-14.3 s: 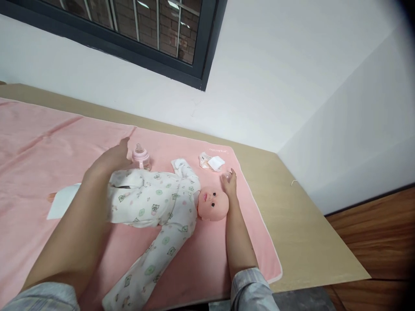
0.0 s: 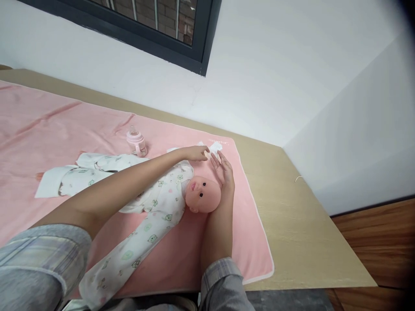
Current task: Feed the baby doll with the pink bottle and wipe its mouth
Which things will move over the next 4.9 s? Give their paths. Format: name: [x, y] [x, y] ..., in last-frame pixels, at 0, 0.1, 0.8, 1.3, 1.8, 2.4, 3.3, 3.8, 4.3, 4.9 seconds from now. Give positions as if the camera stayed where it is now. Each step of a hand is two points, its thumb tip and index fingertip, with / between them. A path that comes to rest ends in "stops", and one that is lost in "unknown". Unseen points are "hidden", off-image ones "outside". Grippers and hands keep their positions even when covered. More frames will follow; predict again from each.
white folded tissue: [215, 149] [215, 147] [187, 164] [182, 186] [187, 187] [185, 183] [193, 176] [193, 174] [193, 182] [191, 180]
right hand: [221, 159]/[219, 153] [222, 161]/[218, 152] [221, 161]/[212, 152] [211, 161]/[205, 159] [208, 160]/[205, 159] stops

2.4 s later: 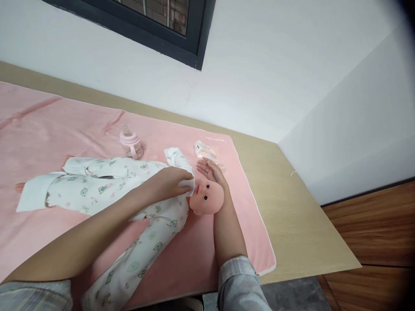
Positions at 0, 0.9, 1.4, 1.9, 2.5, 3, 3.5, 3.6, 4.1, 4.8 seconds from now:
white folded tissue: [188, 186] [195, 178] [196, 176] [197, 185] [195, 183] [193, 187] [192, 185] [191, 184] [191, 181] [194, 176]
left hand: [187, 186]/[181, 189] [190, 182]/[197, 183] [190, 181]/[198, 183] [194, 187]/[195, 195] [194, 186]/[193, 192] [192, 192]/[189, 198] [192, 189]/[192, 192] [191, 188]/[192, 191] [192, 184]/[189, 187] [193, 179]/[193, 182]

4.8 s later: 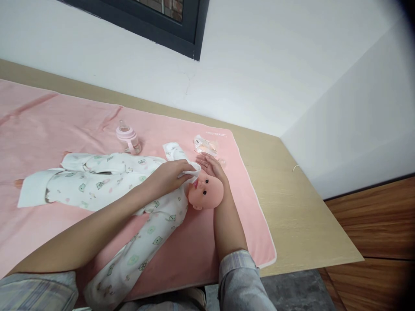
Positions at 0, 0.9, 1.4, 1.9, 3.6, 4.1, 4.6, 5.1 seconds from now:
pink baby bottle: [128, 139] [128, 139] [128, 139] [128, 139] hidden [122, 134] [137, 130] [164, 145]
white folded tissue: [193, 171] [194, 177] [179, 154] [200, 151] [207, 144] stops
clear bottle cap: [222, 162] [222, 162] hidden hidden [222, 160] [223, 161] [232, 155] [211, 136]
left hand: [191, 174]/[192, 177] [194, 179]/[194, 184] [176, 159]/[180, 159] [161, 145]/[165, 140] unknown
right hand: [208, 155]/[202, 152] [206, 154]/[203, 153] [201, 160]/[195, 162] [209, 153]/[205, 153] [216, 160]/[225, 152] [216, 164]/[226, 153] [224, 156]/[232, 148] [201, 148]/[217, 121]

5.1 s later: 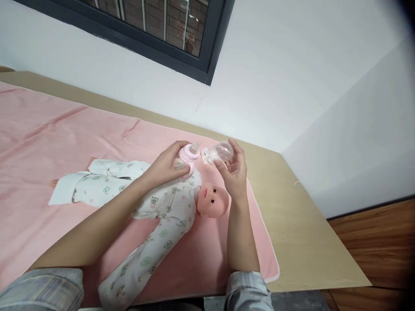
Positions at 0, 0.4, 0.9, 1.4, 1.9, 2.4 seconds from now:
pink baby bottle: [186, 157] [193, 166] [192, 165] [192, 167] [193, 163] [195, 165]
clear bottle cap: [224, 151] [210, 155] [208, 156] [207, 157] [199, 146] [202, 148]
left hand: [188, 167]/[192, 147] [197, 174]/[200, 156] [195, 174]/[199, 155] [197, 174]/[200, 158] [197, 171]/[199, 153] [198, 174]/[201, 152]
right hand: [216, 161]/[229, 139] [202, 165]/[209, 143] [201, 164]/[208, 143] [200, 164]/[209, 140] [190, 173]/[211, 141] [187, 177]/[216, 140]

